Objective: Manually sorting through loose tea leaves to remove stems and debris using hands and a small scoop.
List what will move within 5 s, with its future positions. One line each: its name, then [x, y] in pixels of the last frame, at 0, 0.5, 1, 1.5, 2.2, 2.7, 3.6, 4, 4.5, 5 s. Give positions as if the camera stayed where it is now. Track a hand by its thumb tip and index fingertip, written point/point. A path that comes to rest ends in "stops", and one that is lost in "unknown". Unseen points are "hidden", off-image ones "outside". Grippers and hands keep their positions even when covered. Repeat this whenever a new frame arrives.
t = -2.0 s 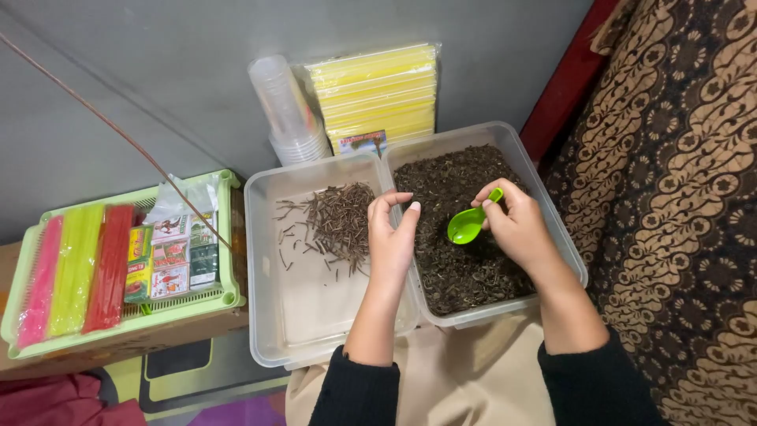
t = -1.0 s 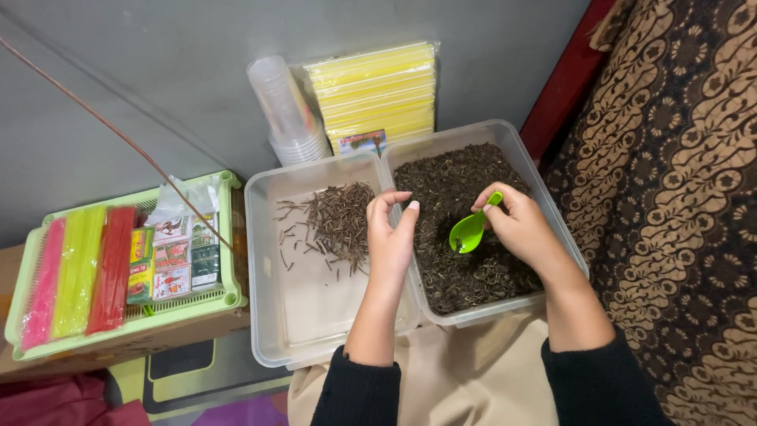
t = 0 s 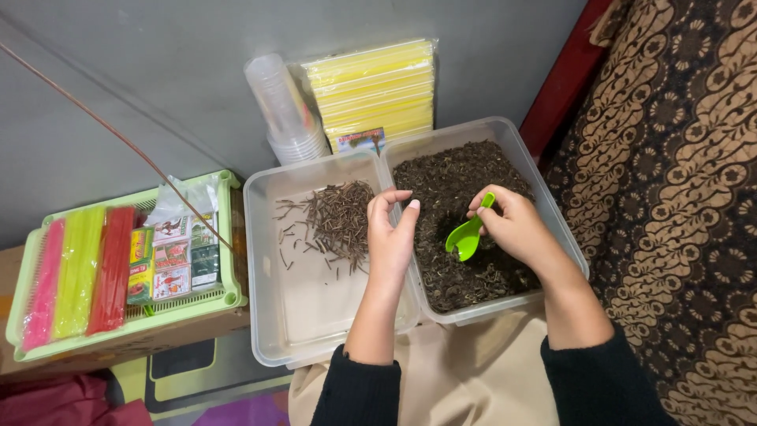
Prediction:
green plastic scoop: [468, 233] [479, 211] [476, 217] [473, 202] [455, 228] [453, 232] [457, 231] [461, 229] [471, 202] [457, 208]
left hand: [416, 206]/[408, 197] [435, 215]/[432, 215] [449, 236]/[441, 240] [439, 221]/[443, 226] [359, 201]/[340, 195] [359, 203]/[339, 198] [363, 202]/[345, 195] [368, 200]/[357, 193] [445, 219]/[436, 218] [423, 219]/[425, 225]
right hand: [479, 211]/[468, 209] [504, 187]/[494, 185] [494, 193]/[486, 191] [492, 194]/[479, 194] [470, 216]/[455, 213] [468, 218]/[451, 215] [468, 215]/[455, 213] [474, 206]/[462, 204] [501, 188]/[491, 186] [481, 203]/[471, 201]

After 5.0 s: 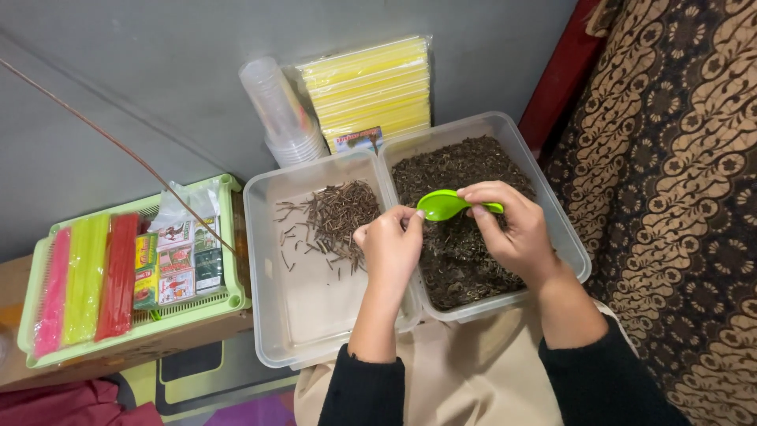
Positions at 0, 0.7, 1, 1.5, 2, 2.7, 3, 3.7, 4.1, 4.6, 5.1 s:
green plastic scoop: [451, 205] [451, 209] [457, 225] [453, 237] [450, 241] [452, 232] [449, 234] [448, 240] [453, 235] [473, 211] [472, 209]
left hand: [420, 216]/[422, 222] [367, 203]/[327, 198] [364, 201]/[329, 199] [363, 202]/[328, 201] [364, 202]/[330, 197] [368, 201]/[341, 190] [367, 200]/[340, 189] [366, 201]/[340, 189] [367, 200]/[342, 188] [442, 226]/[435, 220] [437, 224]/[434, 212]
right hand: [475, 200]/[465, 198] [465, 195]/[457, 194] [462, 197]/[457, 200] [457, 207]/[453, 213] [456, 211]/[450, 217] [458, 206]/[452, 209] [457, 210]/[449, 213] [454, 213]/[445, 219] [465, 198]/[458, 205] [504, 173]/[489, 185] [505, 174]/[490, 185]

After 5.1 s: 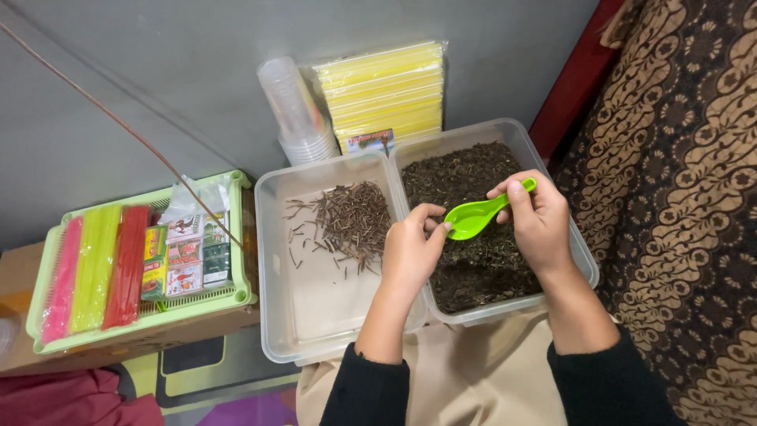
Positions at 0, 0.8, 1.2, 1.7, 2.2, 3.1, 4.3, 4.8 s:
green plastic scoop: [481, 213] [490, 181] [500, 229] [458, 226] [454, 218] [492, 177] [492, 186] [490, 189]
left hand: [445, 226]/[443, 215] [377, 227]/[364, 201] [433, 268]/[399, 231] [452, 280]/[407, 226] [451, 272]/[414, 216] [433, 190]/[433, 181] [456, 206]/[462, 196] [456, 215]/[461, 197]
right hand: [515, 180]/[500, 190] [493, 196]/[482, 187] [517, 223]/[518, 216] [481, 243]/[476, 239] [473, 237]/[471, 231] [515, 161]/[507, 159] stops

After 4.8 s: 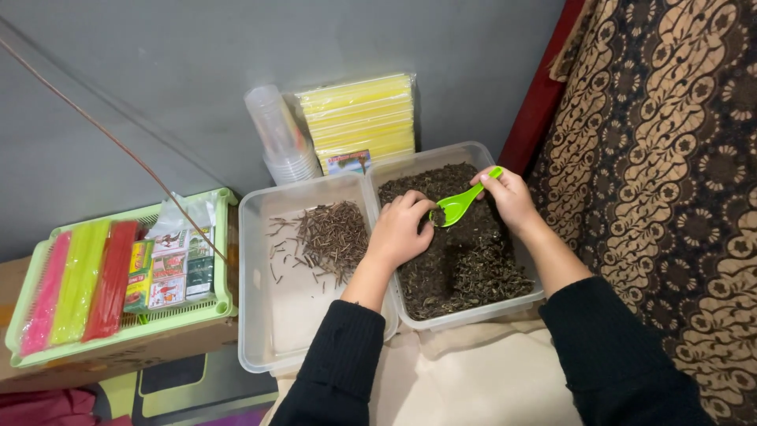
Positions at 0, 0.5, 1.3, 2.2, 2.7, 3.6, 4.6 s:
green plastic scoop: [460, 204] [464, 203] [447, 192] [464, 192] [468, 219] [466, 199] [466, 199]
left hand: [429, 226]/[433, 210] [433, 225]/[435, 218] [344, 196]/[344, 191] [418, 198]/[417, 188] [422, 201]/[422, 193] [437, 227]/[438, 208] [443, 225]/[443, 224]
right hand: [482, 176]/[471, 180] [484, 176]/[474, 181] [467, 184]/[462, 176] [480, 182]/[478, 178] [468, 198]/[477, 202] [489, 171]/[479, 177] [489, 171]/[480, 176]

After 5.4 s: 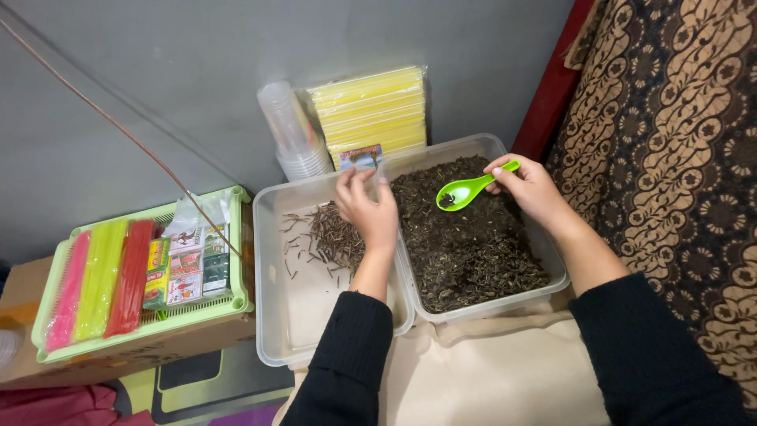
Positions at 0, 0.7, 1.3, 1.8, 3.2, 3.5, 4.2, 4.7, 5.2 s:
green plastic scoop: [467, 189] [474, 189] [474, 164] [496, 171] [477, 193] [476, 191] [460, 198] [461, 200] hidden
left hand: [383, 182]/[377, 176] [444, 207]/[446, 208] [370, 181]/[370, 182] [385, 186]/[370, 173] [442, 211]/[444, 199] [439, 216]/[446, 198] [445, 231]/[445, 206] [447, 229]/[436, 222] [439, 223]/[436, 218]
right hand: [494, 170]/[486, 169] [500, 165]/[490, 167] [486, 179]/[474, 167] [504, 162]/[506, 160] [496, 166]/[488, 171] [495, 166]/[488, 170] [475, 181]/[473, 180] [475, 206]/[470, 192] [461, 212]/[460, 202]

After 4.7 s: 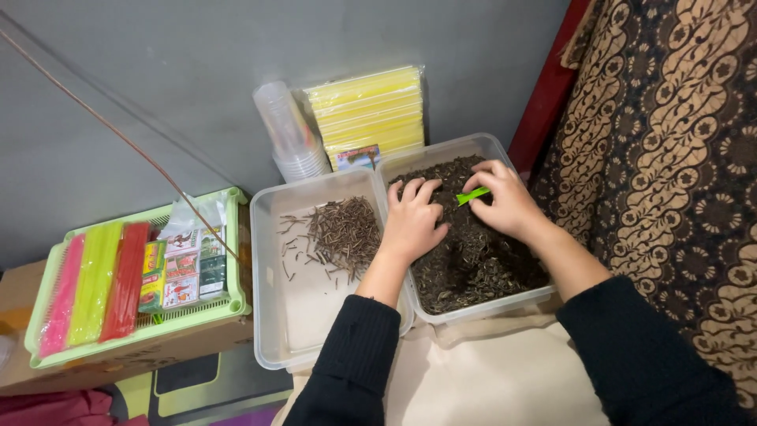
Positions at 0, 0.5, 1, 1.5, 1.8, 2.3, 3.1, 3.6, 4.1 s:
left hand: [445, 228]/[434, 221] [437, 222]/[433, 217] [435, 208]/[437, 199] [445, 205]/[443, 199] [443, 201]/[439, 202] [358, 190]/[357, 190] [432, 189]/[434, 188] [425, 185]/[428, 180] [408, 194]/[405, 186]
right hand: [473, 205]/[467, 191] [458, 211]/[458, 200] [460, 198]/[460, 193] [456, 201]/[449, 196] [451, 206]/[449, 199] [452, 217]/[444, 218] [458, 196]/[450, 193] [462, 198]/[453, 198] [473, 195]/[475, 182]

